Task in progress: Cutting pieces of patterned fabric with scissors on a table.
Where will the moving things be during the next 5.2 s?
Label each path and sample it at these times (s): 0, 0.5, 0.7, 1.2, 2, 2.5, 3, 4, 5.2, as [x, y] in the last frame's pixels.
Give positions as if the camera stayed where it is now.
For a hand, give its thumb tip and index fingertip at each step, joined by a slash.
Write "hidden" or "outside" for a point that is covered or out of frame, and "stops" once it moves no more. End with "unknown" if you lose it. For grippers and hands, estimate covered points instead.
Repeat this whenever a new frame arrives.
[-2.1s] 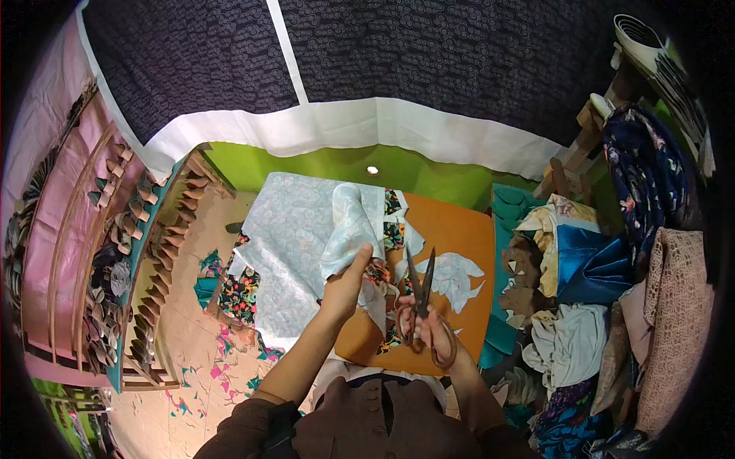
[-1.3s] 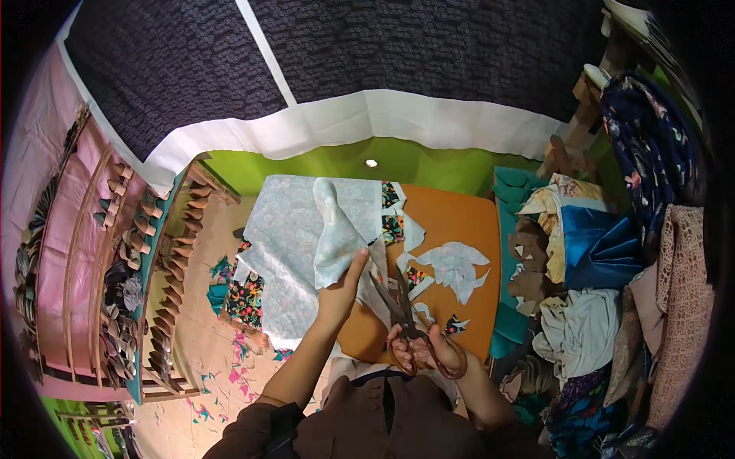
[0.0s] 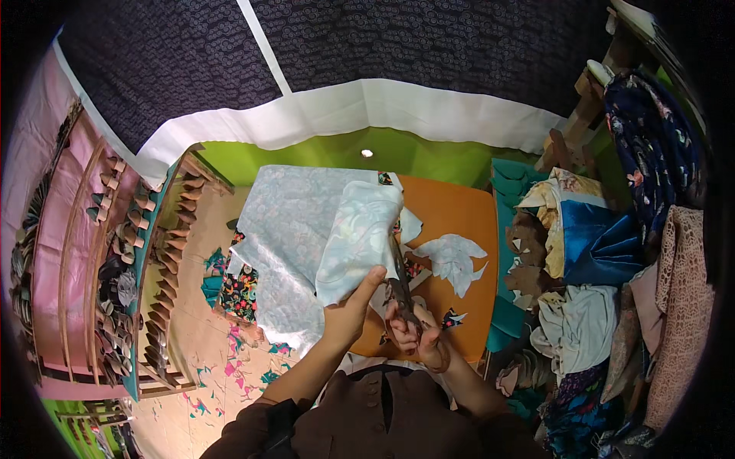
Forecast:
large metal tailor's scissors: [404, 301] [418, 305] [419, 299] [419, 299] [430, 288] [436, 295] [435, 297] [434, 305] [422, 310]
small floral fabric piece with pale backing: [361, 241] [374, 241] [379, 240] [372, 235] [387, 235] [369, 231] [370, 235] [376, 244] [381, 259]
left hand: [379, 271]/[375, 266] [392, 276]/[388, 268] [394, 275]/[392, 267] [393, 251]/[396, 259] [407, 265]/[398, 250] [397, 258]/[368, 219] [398, 268]/[367, 219] [405, 276]/[378, 224] [394, 277]/[339, 229]
right hand: [440, 329]/[392, 318] [452, 321]/[397, 311] [452, 317]/[401, 309] [427, 326]/[404, 307] [456, 319]/[416, 300] [443, 326]/[427, 305] [436, 309]/[428, 310] [456, 302]/[425, 314] [460, 320]/[402, 314]

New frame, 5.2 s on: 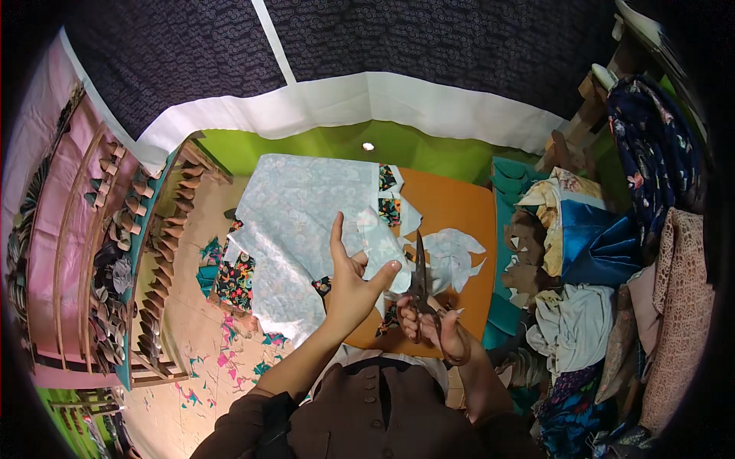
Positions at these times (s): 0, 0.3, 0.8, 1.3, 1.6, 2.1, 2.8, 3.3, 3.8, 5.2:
large metal tailor's scissors: [420, 301] [416, 304] [423, 305] [419, 301] [420, 299] [420, 296] [419, 306] [398, 322] [372, 314] [349, 317]
small floral fabric piece with pale backing: [381, 248] [381, 256] [383, 261] [379, 255] [379, 249] [379, 252] [380, 266] [373, 271] [358, 261] [337, 266]
left hand: [394, 266]/[340, 217] [394, 276]/[338, 228] [398, 278]/[338, 232] [391, 272]/[335, 226] [390, 267]/[336, 223] [397, 273]/[344, 217] [371, 250]/[374, 250] [362, 263]/[365, 248] [348, 275]/[354, 265] [326, 288]/[332, 280]
right hand: [459, 311]/[400, 305] [457, 320]/[400, 311] [472, 316]/[402, 313] [467, 312]/[409, 320] [459, 310]/[410, 315] [454, 295]/[409, 306] [421, 306]/[411, 316] [381, 345]/[391, 328] [373, 341]/[360, 310] [332, 330]/[346, 302]

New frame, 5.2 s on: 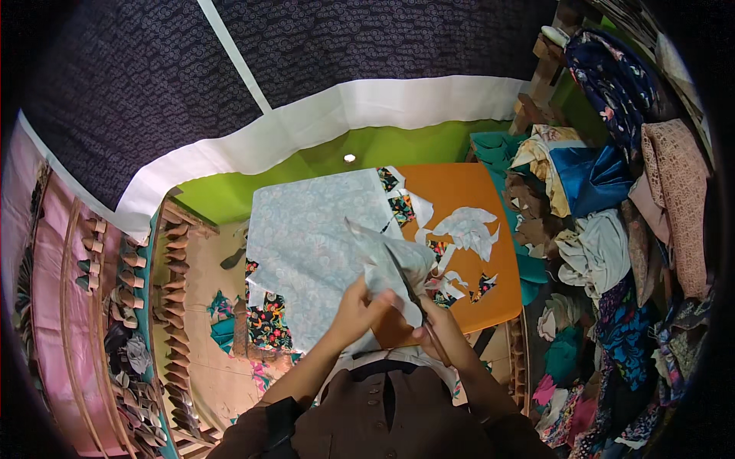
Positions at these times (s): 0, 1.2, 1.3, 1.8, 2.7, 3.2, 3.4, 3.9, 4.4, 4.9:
large metal tailor's scissors: [419, 310] [415, 313] [415, 313] [415, 315] [468, 274] [451, 254] [438, 244] [427, 248] [435, 253] [441, 259]
small floral fabric piece with pale backing: [392, 266] [390, 271] [390, 271] [385, 274] [380, 269] [387, 256] [373, 250] [392, 264] [398, 256] [391, 270]
left hand: [389, 290]/[389, 282] [392, 282]/[380, 264] [392, 283]/[381, 265] [392, 285]/[381, 263] [338, 246]/[369, 243] [326, 249]/[365, 242] [314, 245]/[337, 243] [375, 263]/[390, 264] [389, 271]/[395, 268] [379, 265]/[387, 265]
right hand: [412, 326]/[406, 298] [399, 337]/[405, 306] [403, 336]/[404, 306] [436, 327]/[405, 326] [470, 279]/[451, 280] [425, 265]/[441, 248] [418, 251]/[428, 238] [407, 253]/[420, 242] [413, 267]/[418, 259] [431, 264]/[424, 256]

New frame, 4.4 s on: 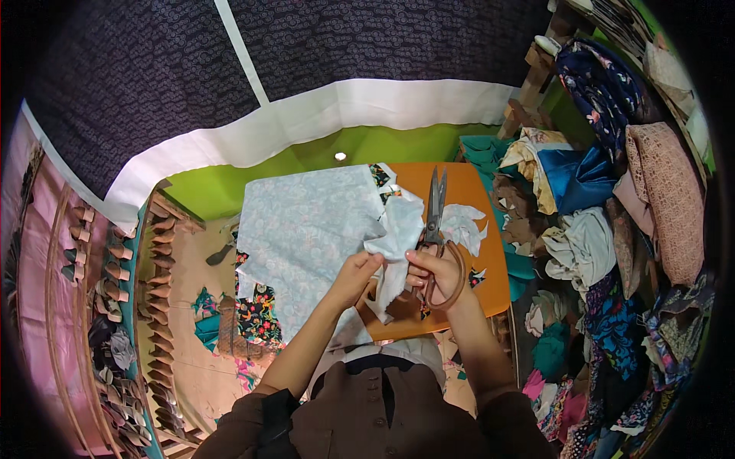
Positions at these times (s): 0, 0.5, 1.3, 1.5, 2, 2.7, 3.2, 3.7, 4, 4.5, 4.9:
large metal tailor's scissors: [432, 239] [436, 247] [423, 301] [416, 306] [425, 302] [415, 294] [413, 297] [411, 295] [413, 293] [422, 290] [419, 293]
small floral fabric piece with pale backing: [394, 243] [387, 258] [367, 249] [356, 246] [352, 243] [369, 262] [375, 261] [380, 257] [378, 263] [390, 269] [390, 269]
left hand: [384, 259]/[389, 257] [374, 253]/[382, 254] [385, 275]/[375, 243] [373, 263]/[364, 240] [368, 262]/[352, 234] [384, 284]/[371, 250] [390, 294]/[385, 252] [395, 300]/[394, 275] [390, 299]/[392, 268] [389, 258]/[389, 252] [397, 269]/[392, 268]
right hand: [410, 252]/[415, 245] [427, 251]/[419, 244] [440, 301]/[406, 303] [435, 304]/[399, 312] [446, 303]/[405, 311] [435, 302]/[404, 308] [442, 306]/[402, 314] [445, 302]/[400, 313] [447, 297]/[401, 311] [444, 297]/[408, 301] [440, 304]/[407, 299]

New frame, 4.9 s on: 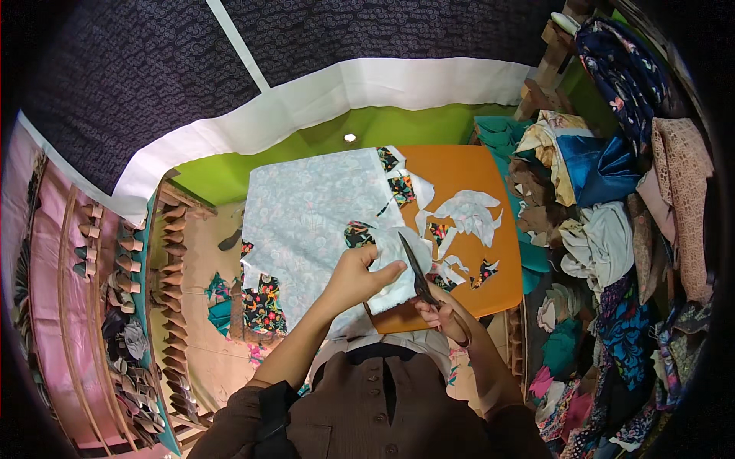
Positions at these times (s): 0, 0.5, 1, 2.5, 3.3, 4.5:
left hand: [401, 266]/[396, 263] [402, 270]/[395, 269] [402, 278]/[391, 279] [396, 253]/[383, 261] [397, 260]/[382, 267] [384, 250]/[382, 251]
right hand: [445, 305]/[412, 295] [457, 303]/[416, 307] [452, 300]/[416, 307] [446, 309]/[410, 302] [445, 303]/[408, 308] [421, 310]/[401, 297]

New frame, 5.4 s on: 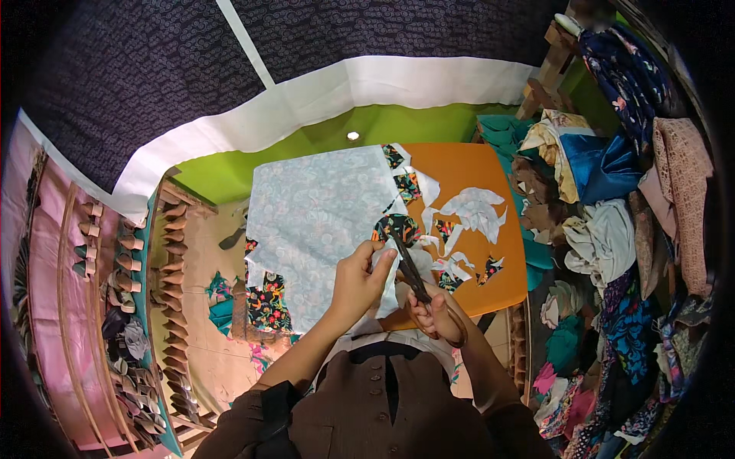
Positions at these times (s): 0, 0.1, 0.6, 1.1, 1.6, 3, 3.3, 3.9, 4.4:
large metal tailor's scissors: [419, 289] [419, 290] [411, 289] [411, 261] [456, 213] [539, 186] [530, 264] [523, 259] [526, 256]
small floral fabric piece with pale backing: [395, 262] [395, 262] [388, 269] [378, 264] [408, 244] [463, 197] [459, 191] [468, 219] [473, 222]
left hand: [390, 253]/[383, 250] [391, 253]/[383, 251] [384, 257]/[379, 257] [353, 231]/[357, 238] [341, 213]/[371, 210] [457, 206]/[464, 198] [462, 206]/[464, 192] [484, 228]/[481, 225] [499, 232]/[486, 229]
right hand: [443, 295]/[413, 306] [442, 295]/[413, 307] [434, 284]/[404, 303] [396, 280]/[398, 265] [446, 238]/[439, 218] [542, 193]/[524, 198] [562, 267]/[516, 278] [541, 262]/[503, 267] [552, 260]/[505, 264]

